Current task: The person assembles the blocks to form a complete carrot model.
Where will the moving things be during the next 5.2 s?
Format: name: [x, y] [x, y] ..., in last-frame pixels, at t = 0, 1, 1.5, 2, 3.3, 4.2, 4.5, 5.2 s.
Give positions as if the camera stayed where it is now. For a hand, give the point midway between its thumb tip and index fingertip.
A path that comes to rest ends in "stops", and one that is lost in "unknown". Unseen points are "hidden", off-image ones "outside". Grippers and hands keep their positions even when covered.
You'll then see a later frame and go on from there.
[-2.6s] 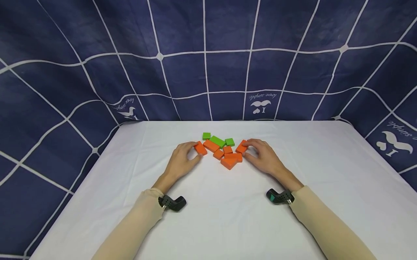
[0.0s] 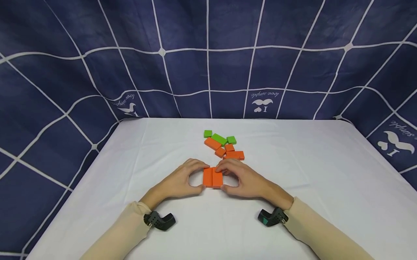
orange rectangular block: [235, 155] [235, 155] [235, 155] [238, 154] [242, 162] [229, 174] stops
right hand: [217, 182] [216, 184] [230, 160] [240, 157] [236, 164] [223, 177] stops

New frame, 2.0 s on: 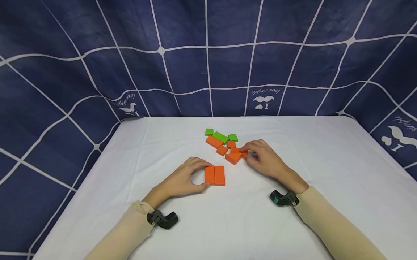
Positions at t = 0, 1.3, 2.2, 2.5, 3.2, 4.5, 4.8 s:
orange rectangular block: [240, 152] [244, 160] [231, 172] stops
right hand: [242, 155] [238, 162] [225, 175] stops

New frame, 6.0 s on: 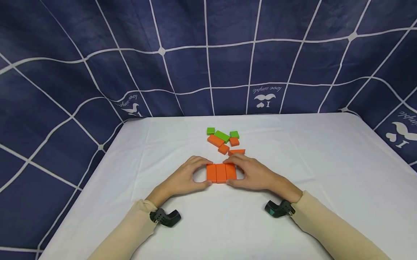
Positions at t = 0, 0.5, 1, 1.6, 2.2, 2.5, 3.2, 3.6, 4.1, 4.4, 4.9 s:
small orange square block: [223, 149] [223, 149] [223, 149] [223, 149] [223, 149] [223, 149] [223, 149] [222, 149] [219, 157] [217, 163] [217, 180]

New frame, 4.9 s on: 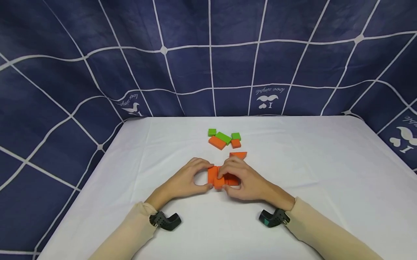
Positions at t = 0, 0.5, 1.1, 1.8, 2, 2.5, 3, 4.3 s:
small orange square block: [219, 183] [216, 191] stops
small orange square block: [236, 144] [236, 144] [236, 144] [236, 144] [236, 144] [236, 144] [238, 144] [247, 142]
right hand: [219, 186] [217, 195] [214, 190] [213, 194] [213, 187] [231, 151] [241, 144] [245, 144]

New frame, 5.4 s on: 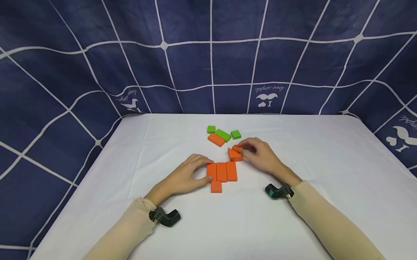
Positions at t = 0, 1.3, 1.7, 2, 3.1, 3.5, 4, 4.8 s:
small orange square block: [237, 148] [237, 148] [231, 155] [231, 164] [227, 187] stops
right hand: [238, 149] [238, 149] [232, 157] [230, 167] [229, 192] [230, 183] [235, 159] [236, 158]

